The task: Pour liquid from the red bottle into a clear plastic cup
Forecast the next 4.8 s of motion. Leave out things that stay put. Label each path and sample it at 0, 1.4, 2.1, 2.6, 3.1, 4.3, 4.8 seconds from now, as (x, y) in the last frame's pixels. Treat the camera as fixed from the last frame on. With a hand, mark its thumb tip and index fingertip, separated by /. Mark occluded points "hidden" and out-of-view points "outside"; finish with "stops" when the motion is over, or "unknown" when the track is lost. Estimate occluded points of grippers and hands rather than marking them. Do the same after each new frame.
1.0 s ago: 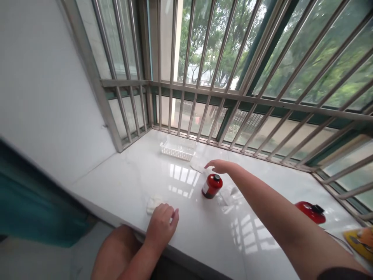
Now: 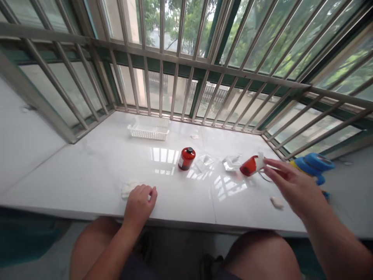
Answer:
red bottle with black cap: (186, 159) (186, 159) (186, 159) (186, 159) (186, 159) (99, 212) (81, 218)
white tissue: hidden hidden hidden (175, 203) hidden hidden (172, 182)
left hand: (154, 189)/(152, 198) (156, 189)/(152, 198) (156, 189)/(152, 197) (153, 190)/(151, 197) (186, 170)/(173, 156) (113, 213)/(95, 200) (96, 218)/(75, 205)

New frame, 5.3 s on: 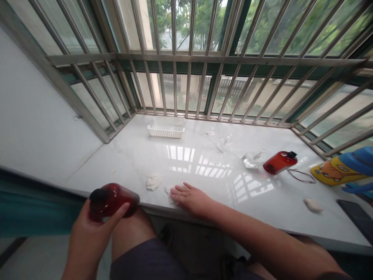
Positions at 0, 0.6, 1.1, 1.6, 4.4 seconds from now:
red bottle with black cap: (114, 202) (115, 204) (115, 204) (118, 207) (176, 181)
white tissue: (170, 193) (179, 194) (186, 196) (168, 192) hidden
left hand: (126, 202)/(109, 193) (128, 205)/(112, 197) (128, 204)/(111, 194) (132, 210)/(114, 198) (186, 189)/(173, 174)
right hand: (177, 203)/(168, 197) (185, 159)/(180, 154) (198, 201)/(188, 193) (180, 201)/(173, 192) unknown

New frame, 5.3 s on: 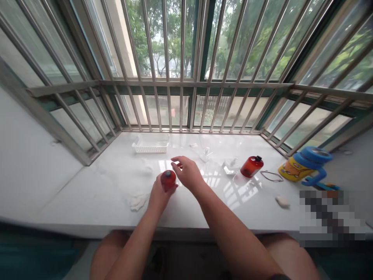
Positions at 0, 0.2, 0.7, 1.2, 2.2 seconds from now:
red bottle with black cap: (168, 180) (169, 179) (168, 180) (203, 186) (233, 179)
clear plastic cup: (206, 155) (206, 155) (204, 156) (246, 190) (256, 186)
left hand: (176, 185)/(166, 173) (176, 183)/(165, 172) (176, 183)/(165, 173) (212, 194)/(202, 177) (236, 169)/(234, 161)
right hand: (174, 164)/(172, 161) (196, 162)/(196, 159) (200, 157)/(205, 149) (243, 191)/(246, 182) (249, 159)/(250, 152)

